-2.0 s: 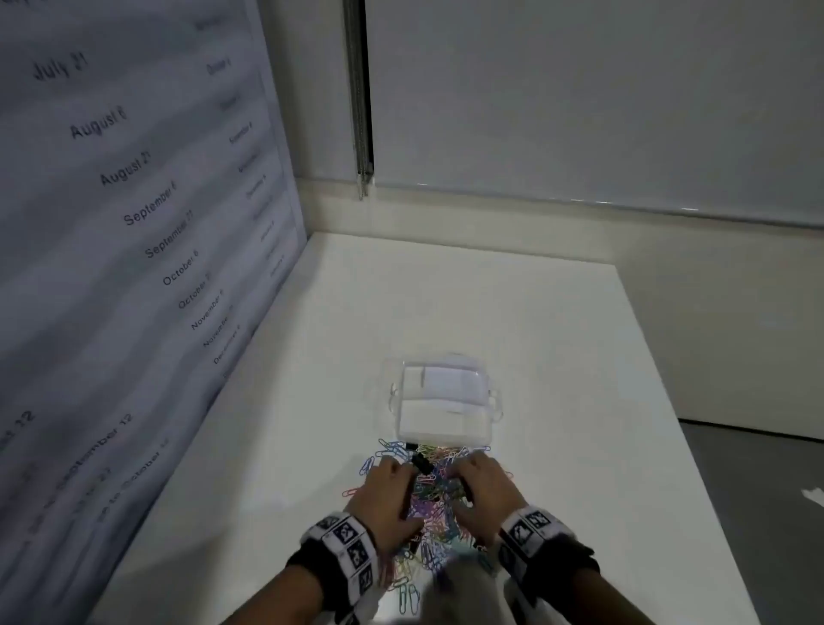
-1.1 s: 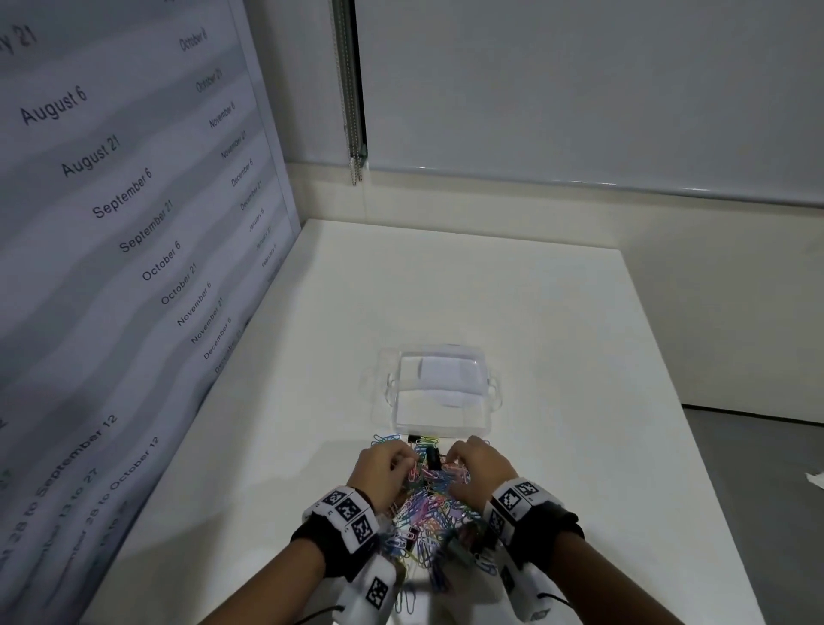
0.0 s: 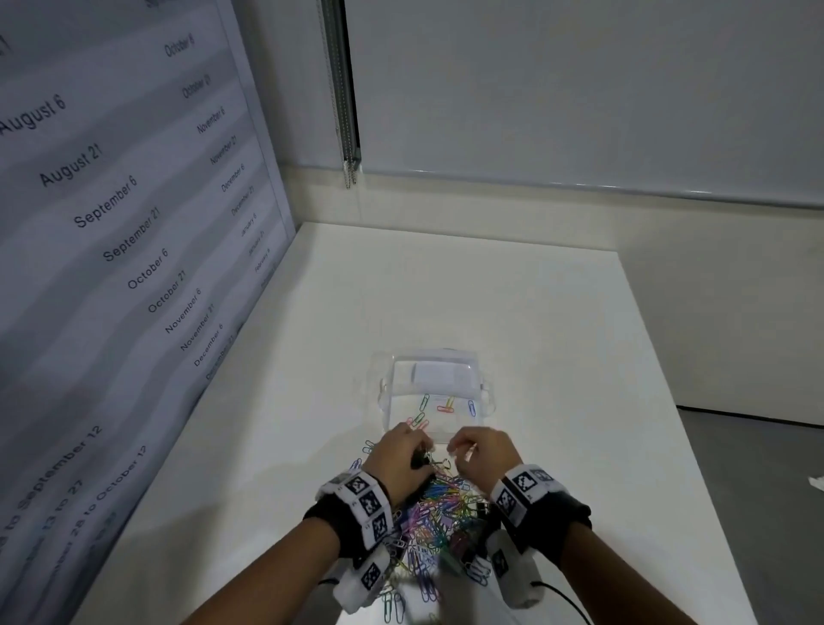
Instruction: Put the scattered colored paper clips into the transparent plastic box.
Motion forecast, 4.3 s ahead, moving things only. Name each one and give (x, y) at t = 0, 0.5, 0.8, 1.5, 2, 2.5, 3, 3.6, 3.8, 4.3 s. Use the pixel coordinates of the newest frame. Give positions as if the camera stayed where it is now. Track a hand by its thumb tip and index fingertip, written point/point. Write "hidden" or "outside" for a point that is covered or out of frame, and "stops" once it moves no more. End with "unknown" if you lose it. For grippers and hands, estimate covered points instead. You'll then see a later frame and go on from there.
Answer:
large black binder clip: (420, 460) (399, 450) (362, 463) (351, 461) stops
pile of colored paper clips: (435, 515) (435, 515) (403, 518) (432, 515) (432, 515) (432, 515) (432, 515) (420, 519) (423, 525) (416, 527)
left hand: (432, 463)/(431, 443) (412, 448)/(403, 430) (370, 463)/(365, 444) (410, 481)/(410, 479) (406, 442)/(414, 440) (410, 402)/(414, 388) (360, 422)/(373, 410) (414, 483)/(406, 457) (421, 515)/(415, 466) (385, 473)/(397, 473)
right hand: (462, 452)/(448, 450) (425, 504)/(443, 456) (429, 495)/(431, 471) (463, 397)/(454, 389) (439, 509)/(444, 472) (469, 460)/(452, 468) (458, 396)/(448, 393) (429, 521)/(432, 445) (429, 506)/(428, 475) (435, 495)/(434, 463)

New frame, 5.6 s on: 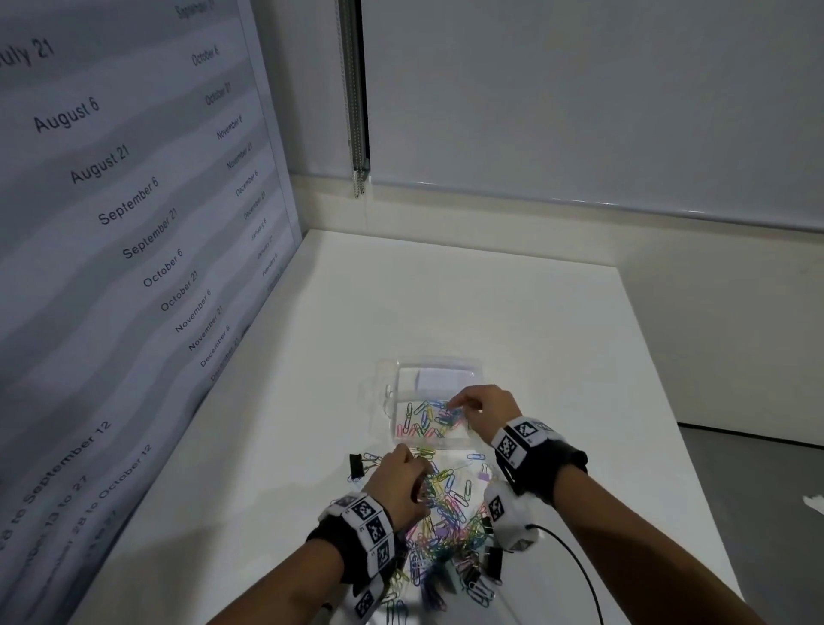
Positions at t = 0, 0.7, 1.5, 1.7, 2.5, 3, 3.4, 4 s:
left hand: (431, 504)/(431, 467) (406, 465)/(412, 471) (428, 486)/(431, 478) (425, 474)/(430, 474) (425, 456)/(430, 450) (412, 398)/(416, 395) (409, 431)/(421, 394) (430, 471)/(430, 457)
right hand: (473, 407)/(450, 408) (437, 514)/(437, 490) (473, 406)/(456, 402) (470, 435)/(455, 435) (471, 457)/(454, 465) (466, 410)/(452, 409) (432, 482)/(423, 461) (445, 486)/(447, 485)

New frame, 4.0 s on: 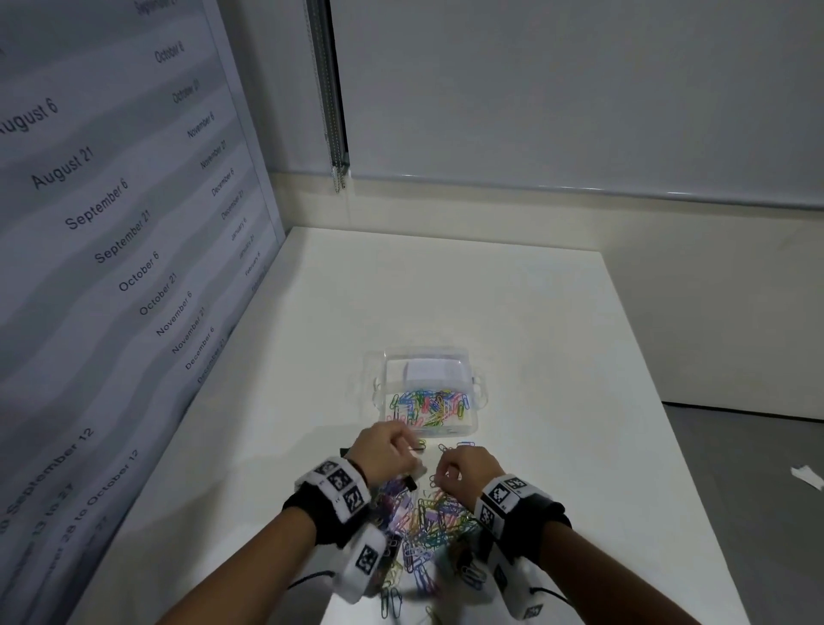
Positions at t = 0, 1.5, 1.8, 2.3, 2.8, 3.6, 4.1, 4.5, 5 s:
transparent plastic box: (429, 393) (429, 393) (429, 393) (429, 393) (429, 393) (426, 392) (431, 413) stops
pile of colored paper clips: (429, 519) (429, 519) (429, 519) (429, 519) (429, 519) (429, 519) (429, 519) (439, 541) (434, 553)
left hand: (419, 461)/(419, 448) (355, 451)/(367, 448) (388, 485)/(394, 457) (388, 505)/(393, 494) (385, 445)/(399, 441) (412, 431)/(428, 420) (400, 455)/(424, 447) (436, 543)/(437, 475) (411, 497)/(420, 499)
right hand: (435, 475)/(437, 474) (449, 467)/(437, 440) (440, 489)/(419, 464) (409, 506)/(405, 458) (412, 512)/(416, 456) (444, 415)/(435, 412) (475, 423)/(454, 424) (456, 523)/(441, 473) (445, 521)/(438, 479)

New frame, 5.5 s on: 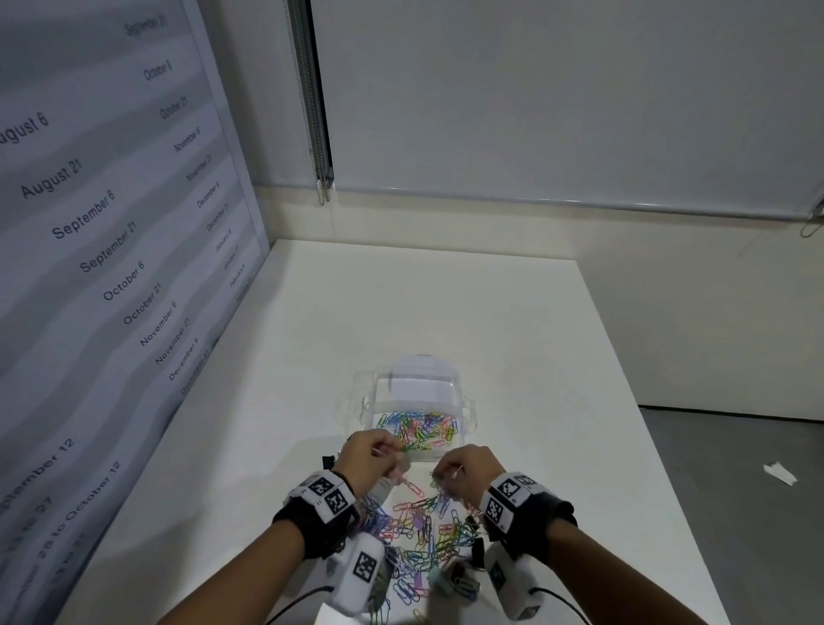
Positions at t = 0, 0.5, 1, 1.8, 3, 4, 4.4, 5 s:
pile of colored paper clips: (418, 539) (418, 539) (418, 539) (418, 539) (418, 539) (400, 545) stops
left hand: (396, 456)/(402, 454) (392, 415)/(403, 410) (401, 476)/(417, 471) (427, 529)/(416, 505) (345, 455)/(357, 454) (393, 523)/(391, 508) (360, 494)/(371, 495) (365, 496)/(364, 486)
right hand: (449, 473)/(435, 474) (451, 408)/(435, 405) (435, 512)/(420, 502) (463, 491)/(447, 498) (430, 426)/(419, 418) (404, 519)/(400, 509) (412, 516)/(408, 485) (432, 453)/(417, 459)

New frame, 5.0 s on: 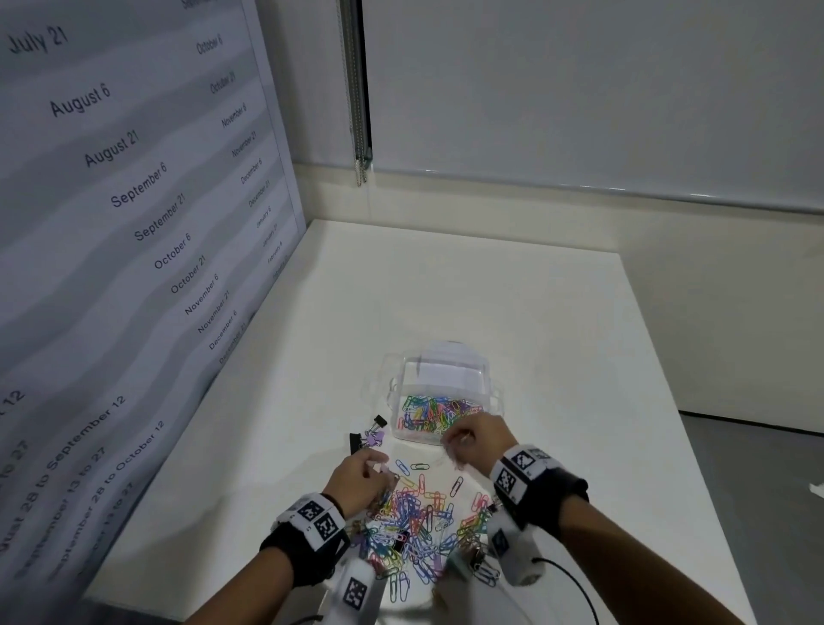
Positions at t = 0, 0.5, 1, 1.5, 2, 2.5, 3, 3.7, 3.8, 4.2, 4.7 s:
left hand: (390, 475)/(389, 465) (425, 527)/(403, 481) (412, 489)/(417, 492) (401, 444)/(421, 438) (409, 400)/(421, 395) (372, 476)/(401, 476) (423, 529)/(415, 468) (412, 495)/(413, 486) (407, 486)/(409, 486) (398, 447)/(414, 448) (406, 399)/(418, 403)
right hand: (458, 439)/(443, 443) (443, 478)/(435, 465) (459, 489)/(442, 497) (424, 517)/(423, 492) (456, 436)/(447, 433) (458, 445)/(439, 450) (433, 493)/(425, 482) (437, 498)/(433, 490) (449, 483)/(435, 484) (431, 514)/(431, 479) (458, 453)/(445, 459)

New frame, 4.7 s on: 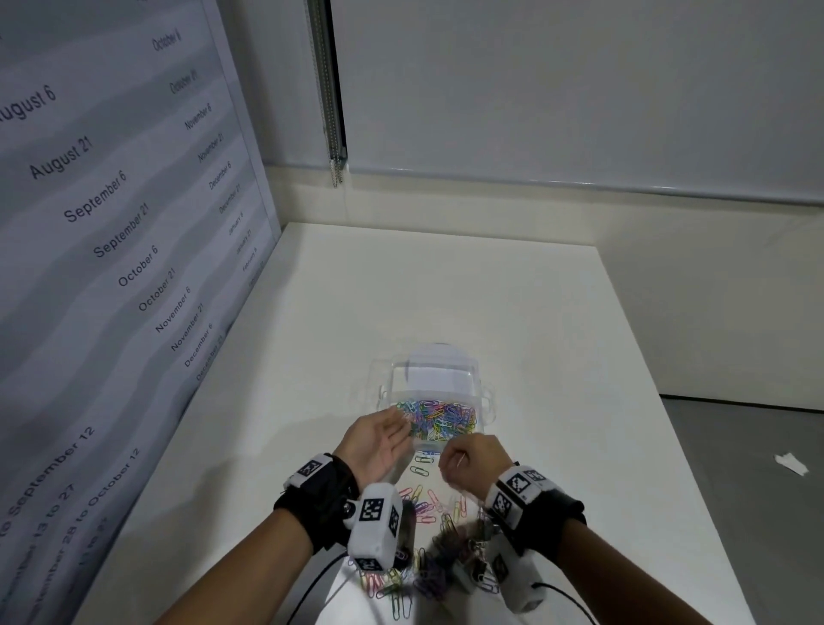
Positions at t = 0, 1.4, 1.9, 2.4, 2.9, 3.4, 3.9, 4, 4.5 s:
pile of colored paper clips: (427, 528) (427, 528) (427, 528) (427, 528) (427, 528) (430, 551) (424, 537) stops
left hand: (398, 407)/(409, 410) (393, 492)/(404, 495) (395, 447)/(410, 445) (393, 400)/(408, 395) (404, 494)/(403, 484) (423, 549)/(413, 485) (408, 503)/(414, 503) (404, 498)/(411, 502) (409, 458)/(412, 460)
right hand: (453, 459)/(441, 466) (451, 440)/(441, 439) (456, 437)/(441, 442) (433, 482)/(420, 443) (436, 512)/(426, 482) (425, 526)/(425, 505) (455, 432)/(445, 434) (455, 411)/(443, 405) (426, 548)/(421, 498)

